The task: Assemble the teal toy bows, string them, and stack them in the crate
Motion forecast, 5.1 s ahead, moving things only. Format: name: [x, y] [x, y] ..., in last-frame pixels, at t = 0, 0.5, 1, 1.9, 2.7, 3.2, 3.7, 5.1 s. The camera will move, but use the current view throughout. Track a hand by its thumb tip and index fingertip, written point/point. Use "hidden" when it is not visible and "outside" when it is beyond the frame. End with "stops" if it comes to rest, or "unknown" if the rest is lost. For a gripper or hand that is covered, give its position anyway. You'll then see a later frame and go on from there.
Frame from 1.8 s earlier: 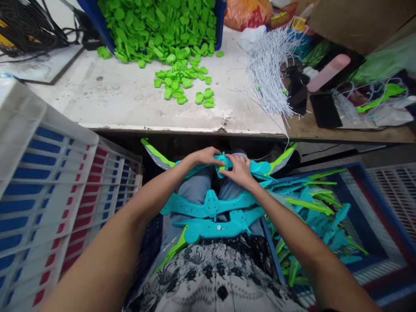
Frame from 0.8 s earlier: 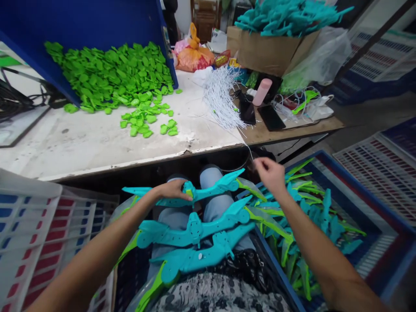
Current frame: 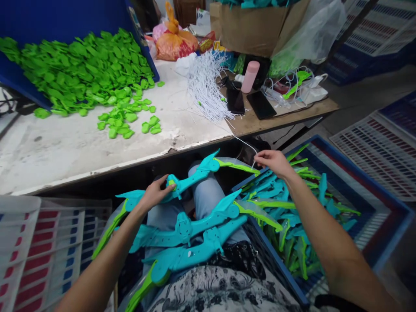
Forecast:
teal toy bow with green limbs: [174, 185] [174, 188] [174, 187] [173, 187] [176, 184] [178, 185] [179, 184] [182, 190]
white bowstring: [240, 140] [245, 144] [243, 151] [189, 190] [173, 210] [171, 203] [170, 205] [68, 201]
left hand: [175, 184]/[169, 175] [229, 180]/[229, 182] [257, 179]/[258, 181] [80, 200]/[82, 212] [73, 226]/[84, 226] [54, 219]/[67, 219] [50, 215]/[57, 215] [58, 224]/[61, 223]
right hand: [253, 159]/[254, 159] [265, 173]/[264, 174] [263, 178]/[259, 178] [255, 176]/[260, 160] [171, 191]/[161, 187] [169, 192]/[164, 187] [170, 193]/[164, 188] [69, 182]/[74, 181]

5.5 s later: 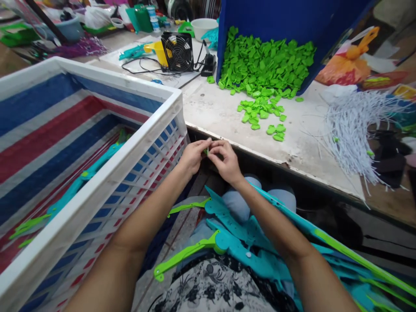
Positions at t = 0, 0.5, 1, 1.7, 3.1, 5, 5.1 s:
teal toy bow with green limbs: [276, 203] [275, 203] [273, 203] [276, 204] [155, 91] hidden hidden
teal toy bow with green limbs: [252, 232] [252, 232] [252, 232] [252, 232] [252, 232] [248, 228] [249, 224]
white bowstring: [209, 151] [211, 149] [291, 226] [298, 232] outside hidden hidden
left hand: [211, 141]/[213, 146] [212, 143]/[210, 146] [205, 146]/[206, 147] [213, 152]/[214, 154] [115, 109]/[128, 50] unknown
right hand: [213, 149]/[213, 152] [214, 144]/[211, 143] [210, 147]/[205, 146] [217, 151]/[213, 154] unknown

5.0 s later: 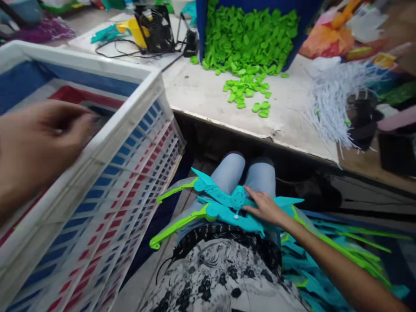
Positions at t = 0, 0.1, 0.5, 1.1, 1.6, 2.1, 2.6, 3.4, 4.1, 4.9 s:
teal toy bow with green limbs: [238, 199] [239, 195] [250, 175] [245, 170] [251, 171] [252, 170] [251, 169] [251, 171] [257, 169] [257, 170]
teal toy bow with green limbs: [250, 224] [250, 224] [251, 220] [246, 202] [250, 202] stops
small green plastic cap: hidden hidden hidden [276, 126] [283, 127] [254, 170] [250, 171] [252, 170] hidden hidden
small green plastic cap: hidden hidden hidden hidden hidden hidden hidden [267, 108] [277, 125] [255, 176]
right hand: [245, 204]/[243, 186] [247, 198]/[245, 181] [257, 169]/[253, 164] [278, 120]/[276, 123] [285, 127]/[282, 124] [255, 175]/[250, 172] [249, 174]/[251, 159] [268, 110]/[266, 110] [273, 132]/[273, 128] [254, 175]/[259, 167]

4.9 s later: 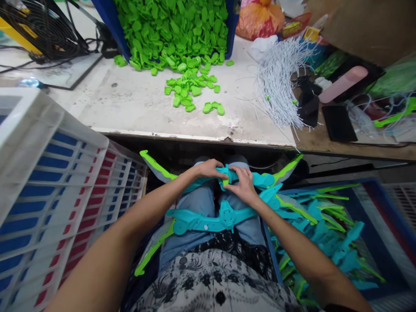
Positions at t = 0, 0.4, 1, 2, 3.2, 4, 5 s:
small green plastic cap: [220, 110] [220, 110] [219, 114] [228, 220] hidden hidden hidden
small green plastic cap: hidden hidden hidden [215, 112] [237, 123] [226, 221] [226, 226]
left hand: [228, 178]/[222, 174] [228, 182]/[225, 172] [220, 189]/[226, 181] [233, 215]/[226, 213] [228, 227]/[222, 219] [231, 201]/[219, 211] [228, 226]/[224, 214]
right hand: [224, 182]/[227, 171] [230, 147]/[228, 147] [219, 120]/[219, 117] [230, 223]/[227, 213] [238, 121]/[239, 122] [230, 230]/[224, 224] [226, 225]/[227, 210]

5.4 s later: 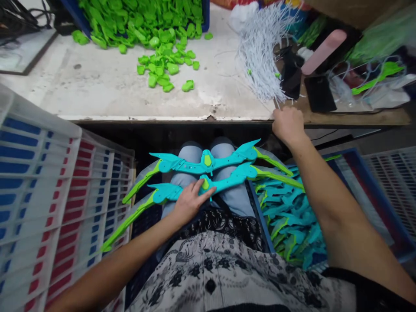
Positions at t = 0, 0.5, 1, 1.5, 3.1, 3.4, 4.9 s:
teal toy bow with green limbs: [206, 186] [206, 192] [204, 193] [209, 199] stops
white bowstring: [276, 103] [277, 114] [276, 101] [277, 150] hidden [213, 210] [213, 210]
white bowstring: hidden hidden hidden [280, 133] [278, 155] [269, 158] [266, 155]
small green plastic cap: [205, 184] [207, 191] [207, 193] [206, 197] stops
left hand: [200, 198]/[213, 190] [214, 185]/[211, 185] [210, 188]/[205, 179] [263, 208]/[260, 214] unknown
right hand: [272, 117]/[272, 117] [282, 127]/[279, 126] [279, 109]/[278, 109] [301, 194]/[297, 197] [298, 206]/[294, 205] [303, 201]/[300, 200] [294, 180]/[289, 179]

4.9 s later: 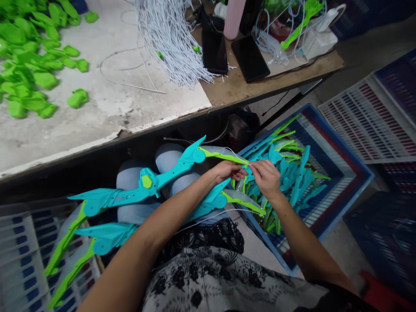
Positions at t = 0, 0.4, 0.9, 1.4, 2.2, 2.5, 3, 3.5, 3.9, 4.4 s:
teal toy bow with green limbs: [148, 184] [148, 184] [146, 184] [149, 183] [147, 175] [150, 175] [151, 175] [150, 175] [137, 180] [140, 191]
white bowstring: [218, 147] [221, 138] [237, 173] [154, 188] [128, 225] [112, 224] [101, 229] [99, 232] [90, 235] [61, 263]
left hand: [244, 167]/[246, 170] [247, 170]/[249, 169] [241, 170]/[240, 175] outside [7, 263]/[32, 253] outside outside outside outside outside
right hand: [250, 167]/[247, 166] [251, 167]/[249, 167] [244, 168]/[242, 161] [242, 161]/[247, 146] [132, 192]/[117, 187] [132, 191]/[121, 185] [131, 192]/[118, 186] [130, 193]/[117, 188] [99, 203]/[91, 194] outside

